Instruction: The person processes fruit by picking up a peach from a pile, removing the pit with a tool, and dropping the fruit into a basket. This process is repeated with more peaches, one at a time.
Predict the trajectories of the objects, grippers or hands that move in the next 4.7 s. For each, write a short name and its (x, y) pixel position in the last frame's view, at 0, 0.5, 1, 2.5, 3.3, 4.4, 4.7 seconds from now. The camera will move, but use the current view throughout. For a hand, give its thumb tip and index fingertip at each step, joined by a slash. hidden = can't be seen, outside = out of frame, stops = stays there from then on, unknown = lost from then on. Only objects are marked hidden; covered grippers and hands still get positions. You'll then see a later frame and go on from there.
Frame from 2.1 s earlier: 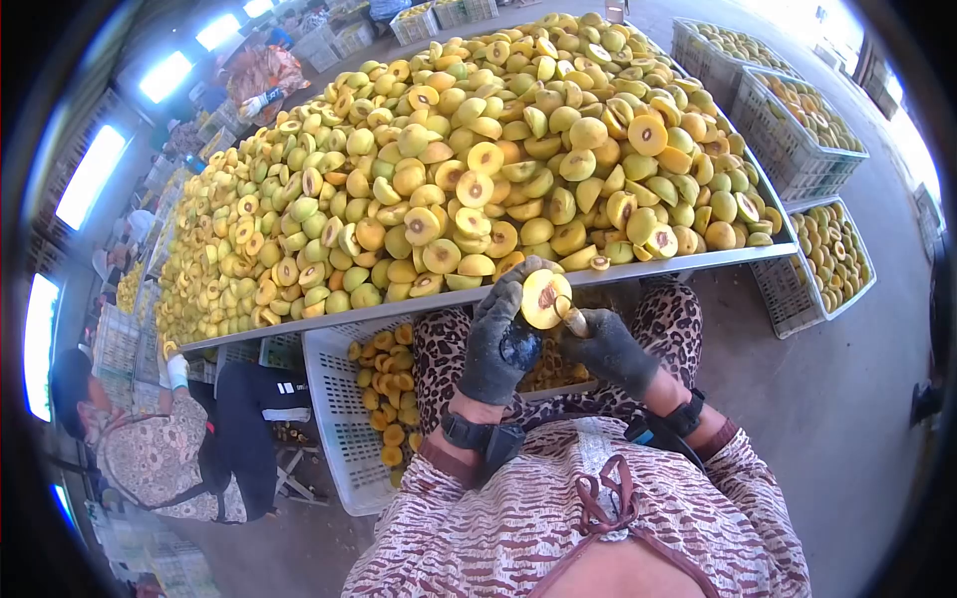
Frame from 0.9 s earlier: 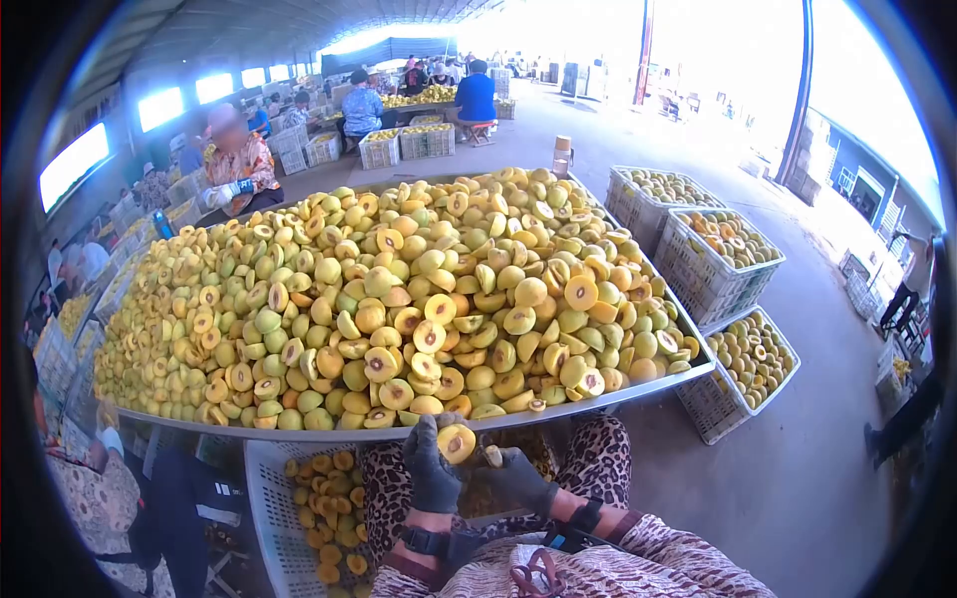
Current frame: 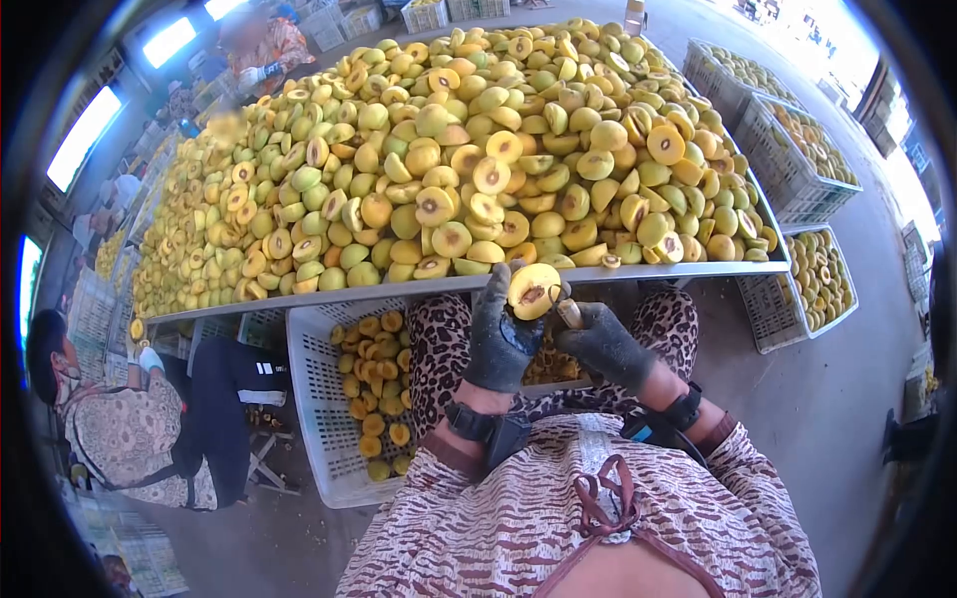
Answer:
pitting tool with wooden handle: (567, 309) (555, 315) (560, 334) (599, 297) (584, 311) (546, 342) (557, 325)
yellow peach half: (534, 290) (545, 298) (571, 300) hidden hidden hidden hidden
yellow peach half: (487, 209) (487, 209) (487, 209) hidden (539, 293) (445, 306) hidden
left hand: (481, 273)/(516, 264) (510, 282)/(537, 267) (559, 282)/(565, 280) (508, 210)/(490, 210) (507, 281)/(533, 269) (407, 273)/(445, 291) (393, 254)/(383, 249)
right hand: (562, 341)/(551, 334) (536, 333)/(531, 331) (536, 363)/(522, 358) (572, 325)/(574, 325) (577, 332)/(574, 326) (547, 372)/(535, 365) (543, 341)/(555, 342)

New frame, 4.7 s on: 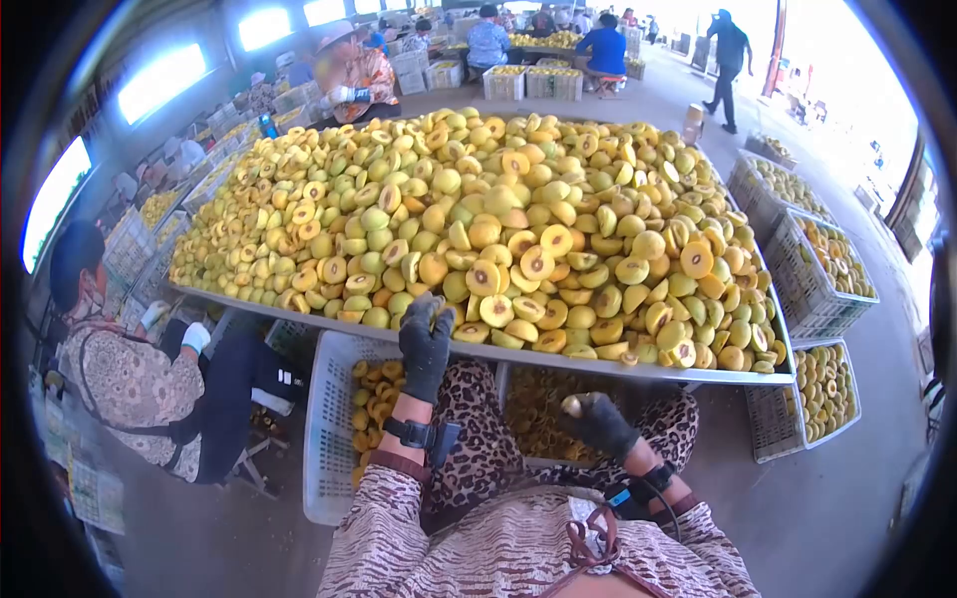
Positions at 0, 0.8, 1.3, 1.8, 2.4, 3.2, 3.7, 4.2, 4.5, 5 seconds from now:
pitting tool with wooden handle: (571, 405) (622, 353) (612, 376) (600, 394) (581, 381) (585, 392) (588, 396) (591, 401) (569, 408) (613, 395)
yellow peach half: hidden (585, 348) (596, 376) (569, 345) (577, 361) (592, 372) (608, 393) (437, 352) hidden hidden
yellow peach half: (483, 277) (483, 277) (483, 277) (483, 277) (483, 277) (483, 277) (483, 277) (483, 277) (500, 257) (518, 255)
left hand: (443, 312)/(434, 305) (592, 367)/(594, 331) (589, 374)/(603, 355) (542, 330)/(567, 320) (551, 334)/(577, 331) (570, 331)/(590, 355) (621, 352)/(607, 366) (408, 311)/(425, 324) (508, 262)/(495, 247) (508, 249)/(509, 241)
right hand: (556, 417)/(566, 421) (591, 361)/(582, 358) (602, 379)/(605, 354) (585, 406)/(591, 405) (563, 391)/(560, 390) (561, 394)/(559, 391) (560, 414)/(562, 385) (565, 432)/(565, 428) (555, 420)/(568, 423) (590, 411)/(595, 415)

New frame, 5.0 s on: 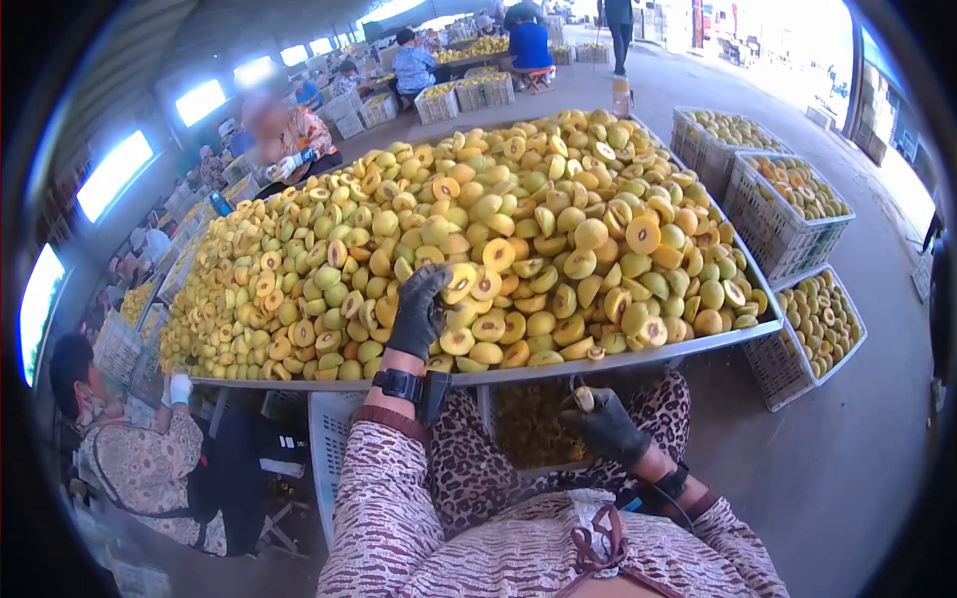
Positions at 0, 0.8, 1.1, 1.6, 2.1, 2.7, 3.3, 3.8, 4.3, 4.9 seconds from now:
pitting tool with wooden handle: (582, 395) (551, 388) (552, 401) (558, 423) (505, 445) (543, 415) (554, 389) (546, 367) (543, 388) (530, 383)
yellow peach half: (458, 281) (542, 369) (548, 383) (569, 405) (494, 419) hidden hidden hidden hidden hidden
yellow peach half: hidden (480, 325) (480, 325) (480, 325) (480, 325) (480, 325) (473, 315) (509, 365) (511, 372) (511, 375)
left hand: (446, 278)/(447, 269) (507, 357)/(538, 345) (510, 354)/(543, 364) (559, 366)/(574, 387) (469, 416)/(510, 415) (374, 368)/(362, 369) (455, 301)/(472, 293) (470, 344)/(506, 338) (472, 355)/(509, 344) (471, 355)/(506, 348)
right hand: (561, 416)/(568, 418) (535, 409)/(529, 404) (526, 411)/(530, 401) (533, 446)/(520, 424) (499, 479)/(471, 463) (539, 432)/(543, 429) (554, 398)/(555, 402) (535, 379)/(539, 360) (532, 409)/(544, 401) (525, 401)/(535, 388)

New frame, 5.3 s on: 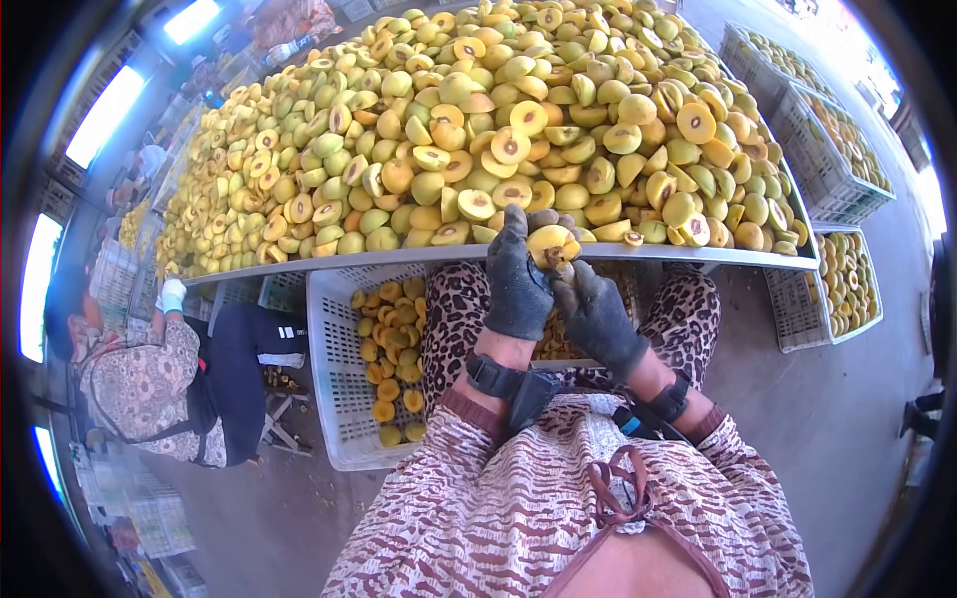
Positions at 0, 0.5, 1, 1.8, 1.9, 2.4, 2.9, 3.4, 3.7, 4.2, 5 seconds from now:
pitting tool with wooden handle: (562, 269) (512, 280) (588, 309) (595, 263) (581, 259) (579, 236) (562, 245) (572, 253) (563, 252) (557, 234) (586, 313)
yellow peach half: (552, 247) (502, 255) hidden hidden hidden hidden hidden hidden hidden hidden hidden
yellow peach half: (510, 145) (510, 145) (510, 145) (424, 195) (448, 205) (553, 224) (546, 224) (567, 229) (569, 228) (562, 207) (346, 220)
left hand: (504, 210)/(547, 221) (456, 219)/(499, 231) (403, 204)/(389, 195) (413, 194)/(425, 177) (405, 197)/(435, 181) (514, 193)/(554, 185) (501, 188)/(537, 194) (525, 187)/(559, 202) (541, 176)/(569, 199) (515, 141)/(568, 171) (530, 123)/(506, 102)
right hand: (554, 285)/(562, 279) (509, 296)/(502, 297) (584, 324)/(596, 322) (598, 277)/(594, 274) (584, 266)/(581, 269) (579, 256)/(587, 263) (557, 257)/(564, 264) (566, 263)/(565, 268) (566, 265)/(550, 262) (567, 253)/(549, 267) (581, 319)/(594, 321)

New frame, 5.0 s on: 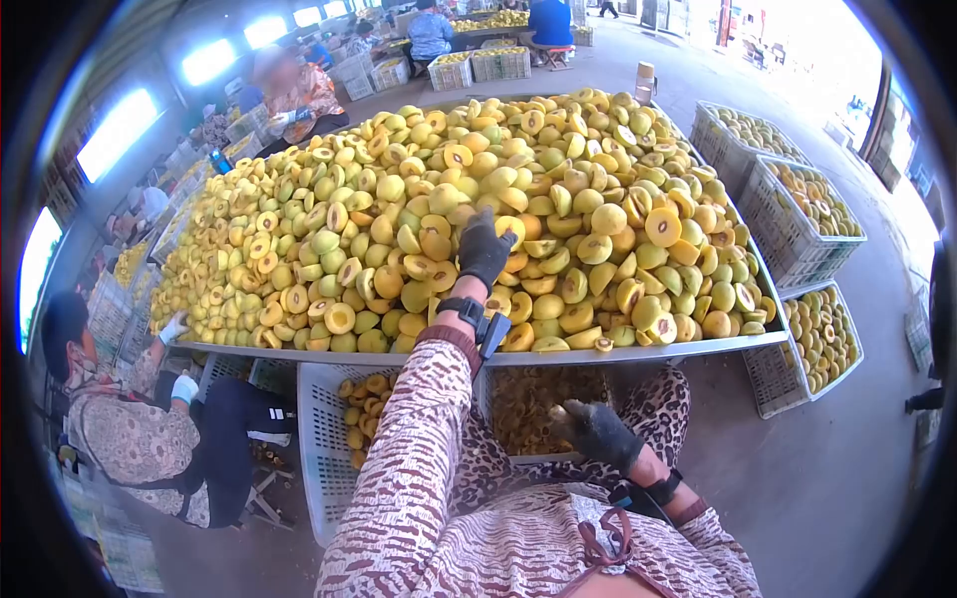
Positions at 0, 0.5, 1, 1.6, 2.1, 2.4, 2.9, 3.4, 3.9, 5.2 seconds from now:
pitting tool with wooden handle: (559, 414) (533, 350) (540, 365) (539, 367) (546, 401) (545, 418) (531, 412) (503, 414) (522, 415) (563, 336)
yellow peach half: (508, 230) (504, 330) (530, 351) (537, 353) (513, 358) hidden hidden hidden hidden hidden
left hand: (510, 236)/(490, 214) (500, 333)/(505, 308) (497, 344)/(516, 325) (504, 340)/(523, 324) (475, 344)/(502, 332) (337, 348)/(332, 342) (331, 324)/(324, 310) (402, 282)/(375, 279) (409, 281)/(376, 267) (525, 322)/(534, 293)
right hand: (554, 420)/(567, 421) (529, 365)/(538, 357) (536, 378)/(544, 378) (534, 379)/(538, 366) (558, 410)/(550, 431) (542, 418)/(551, 427) (528, 426)/(540, 425) (499, 426)/(519, 423) (517, 423)/(532, 423) (561, 347)/(553, 360)

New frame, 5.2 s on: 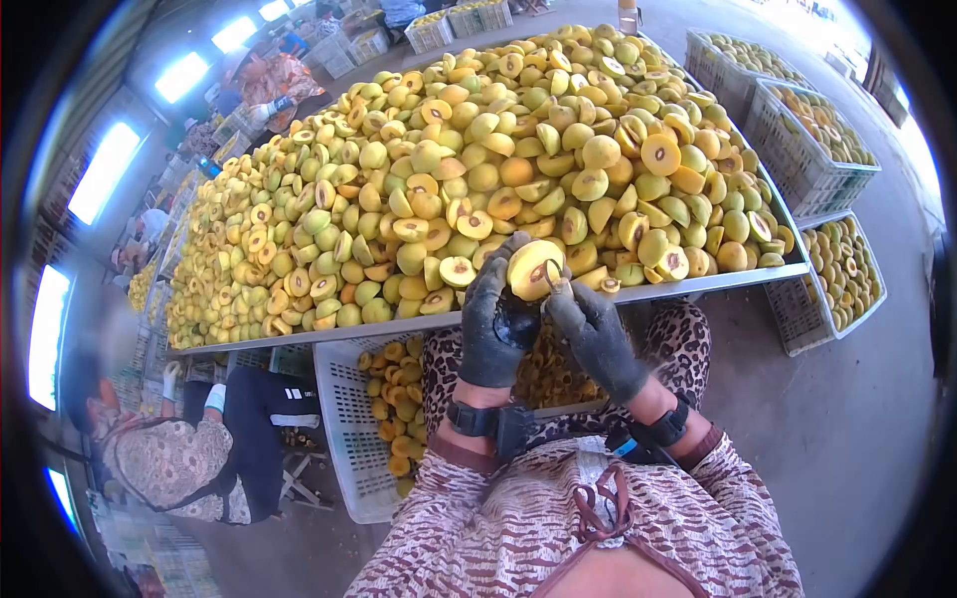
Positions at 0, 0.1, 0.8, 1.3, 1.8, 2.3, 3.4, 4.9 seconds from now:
pitting tool with wooden handle: (558, 281) (560, 280) (565, 298) (554, 306) (530, 323) (544, 339) (620, 315) (546, 301)
yellow peach half: (535, 269) (539, 269) (555, 284) (546, 292) (543, 302) (558, 323) hidden hidden
yellow peach half: hidden hidden hidden hidden hidden hidden (586, 148) (557, 270)
left hand: (513, 271)/(521, 239) (504, 269)/(524, 240) (518, 268)/(551, 258) (509, 264)/(548, 268) (522, 256)/(552, 277) (520, 267)/(564, 297) (575, 140)/(581, 133) (520, 242)/(549, 256)
right hand: (556, 294)/(551, 309) (554, 291)/(549, 305) (557, 312)/(566, 289) (546, 329)/(551, 320) (537, 327)/(524, 338) (554, 351)/(528, 358) (614, 323)/(617, 334) (543, 310)/(535, 319)

